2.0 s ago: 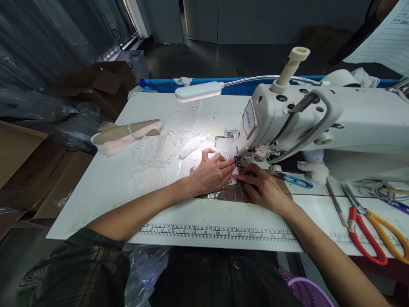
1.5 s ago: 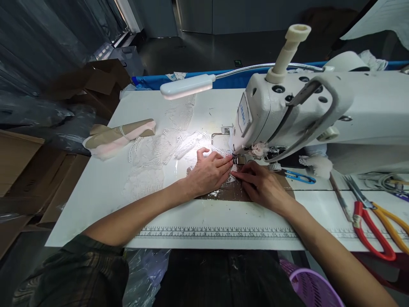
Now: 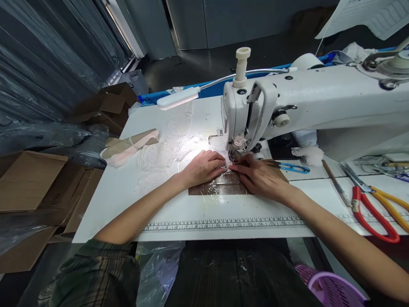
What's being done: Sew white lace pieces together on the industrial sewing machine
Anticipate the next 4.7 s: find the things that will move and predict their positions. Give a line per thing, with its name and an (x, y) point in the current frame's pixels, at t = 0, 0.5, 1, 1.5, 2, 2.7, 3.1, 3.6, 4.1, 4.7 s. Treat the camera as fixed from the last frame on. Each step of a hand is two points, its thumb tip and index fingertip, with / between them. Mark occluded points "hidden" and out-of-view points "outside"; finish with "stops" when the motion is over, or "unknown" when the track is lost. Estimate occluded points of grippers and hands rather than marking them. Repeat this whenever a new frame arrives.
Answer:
blue thread snips: (291, 167) (291, 167) (291, 167) (291, 167) (289, 168) (251, 176) (247, 165) (241, 163) (239, 163) (265, 168)
left hand: (225, 171)/(225, 166) (228, 168)/(232, 166) (229, 165)/(228, 167) (228, 177)/(229, 171) (221, 179)/(224, 178) (229, 161)/(225, 149) (228, 161)/(227, 149) (227, 161)/(227, 147) (227, 161)/(226, 146) (215, 165)/(215, 160)
right hand: (239, 174)/(228, 169) (246, 169)/(238, 167) (245, 169)/(235, 164) (239, 174)/(230, 166) (277, 168)/(264, 162) (244, 180)/(239, 173) (240, 163)/(244, 164) (233, 161)/(237, 162) (229, 161)/(234, 161) (255, 169)/(255, 174)

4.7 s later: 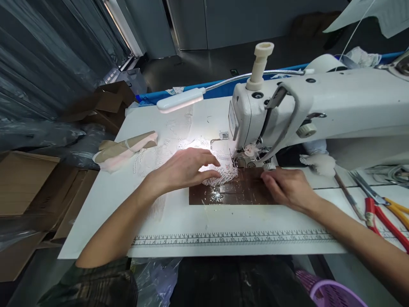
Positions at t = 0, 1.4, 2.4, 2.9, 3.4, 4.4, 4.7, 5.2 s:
blue thread snips: (272, 176) (286, 175) stops
left hand: (221, 175)/(219, 168) (234, 174)/(236, 173) (231, 170)/(233, 173) (228, 170)/(230, 174) (233, 178)/(234, 175) stops
right hand: (263, 179)/(261, 183) (254, 172)/(249, 170) (245, 184)/(234, 177) (253, 174)/(241, 168) (246, 179)/(234, 170) (247, 184)/(234, 177) (256, 173)/(245, 173) (248, 179)/(237, 173)

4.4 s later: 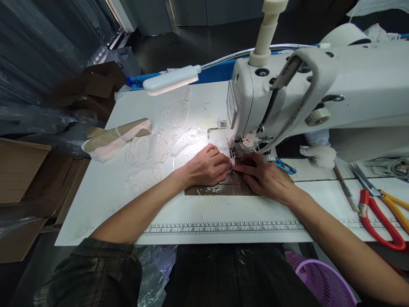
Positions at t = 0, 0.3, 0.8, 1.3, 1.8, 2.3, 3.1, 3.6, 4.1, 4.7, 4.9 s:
blue thread snips: (282, 165) (282, 165) (282, 165) (282, 165) (277, 162) (258, 177) (240, 160) (241, 160) (240, 162) (270, 159) (272, 160)
left hand: (228, 172)/(230, 169) (229, 172)/(230, 169) (229, 172)/(230, 169) (228, 171)/(229, 169) (215, 169)/(227, 178) (229, 164)/(227, 156) (227, 160)/(229, 144) (229, 160)/(229, 145) (232, 165)/(229, 144) (220, 163)/(220, 158) (231, 168)/(234, 165)
right hand: (243, 175)/(230, 168) (253, 165)/(242, 164) (244, 170)/(233, 164) (245, 171)/(233, 164) (273, 165)/(268, 159) (255, 181)/(252, 177) (234, 160)/(236, 158) (235, 160)/(241, 158) (232, 161)/(235, 159) (259, 171)/(258, 169) (254, 161)/(251, 164)

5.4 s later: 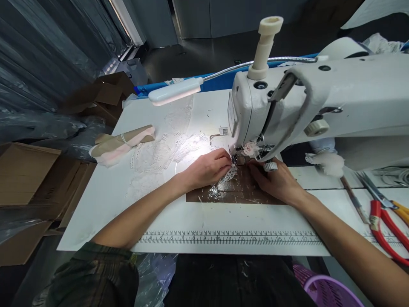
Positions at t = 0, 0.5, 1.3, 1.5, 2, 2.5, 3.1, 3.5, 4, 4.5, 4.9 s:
left hand: (231, 168)/(232, 168) (233, 173)/(233, 170) (231, 176)/(233, 175) (231, 176)/(233, 175) (232, 177)/(231, 176) (232, 176)/(230, 176) (232, 177)/(229, 177) (231, 178)/(229, 177) (230, 176)/(230, 174) (231, 174)/(232, 169) (228, 171)/(231, 169)
right hand: (253, 168)/(251, 172) (249, 173)/(239, 167) (254, 172)/(242, 169) (250, 173)/(239, 171) (250, 177)/(236, 172) (249, 179)/(234, 171) (245, 181)/(233, 173) (245, 180)/(234, 173) (247, 177)/(235, 169) (256, 172)/(247, 168) (244, 178)/(235, 169)

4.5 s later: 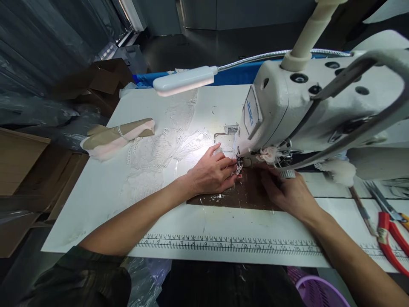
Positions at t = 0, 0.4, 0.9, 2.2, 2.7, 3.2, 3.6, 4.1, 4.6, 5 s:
white lace panel with trim: (206, 147) (206, 146) (206, 146) (205, 146) (205, 146) (204, 146) (205, 148) (204, 148) (213, 155) (209, 159)
left hand: (237, 177)/(237, 172) (233, 173)/(236, 172) (233, 175)/(237, 171) (233, 174)/(234, 171) (234, 172)/(235, 166) (233, 171)/(234, 164) (231, 169)/(236, 163) (227, 165)/(232, 159) (219, 138)/(219, 137) (219, 142)/(217, 146)
right hand: (263, 176)/(253, 171) (250, 182)/(239, 171) (254, 182)/(242, 172) (250, 181)/(239, 170) (250, 182)/(241, 172) (256, 173)/(253, 165) (276, 166)/(276, 167) (281, 164)/(281, 167) (269, 192)/(262, 184) (270, 193)/(264, 184)

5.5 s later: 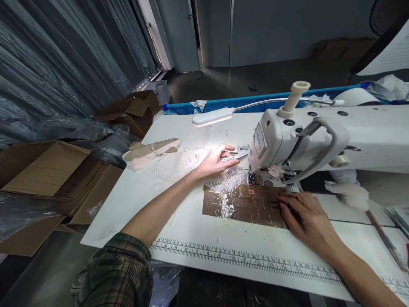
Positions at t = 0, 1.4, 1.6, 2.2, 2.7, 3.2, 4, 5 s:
sheer white lace piece: (173, 165) (173, 165) (181, 180) (217, 231) (217, 226) (182, 218) hidden hidden
white lace piece: (162, 185) (162, 185) (162, 185) (162, 185) (154, 183) (146, 172) (215, 225) (237, 219)
left hand: (237, 162)/(235, 153) (221, 173)/(226, 176) (186, 171)/(188, 180) (225, 234)/(214, 230) (163, 176)/(159, 175) (146, 165)/(137, 165) (203, 203)/(200, 195) (225, 197)/(224, 197)
right hand: (282, 208)/(276, 199) (292, 210)/(286, 200) (292, 210)/(287, 202) (287, 212)/(280, 206) (271, 231)/(262, 218) (192, 268)/(181, 239) (220, 219)/(230, 222) (252, 200)/(246, 192)

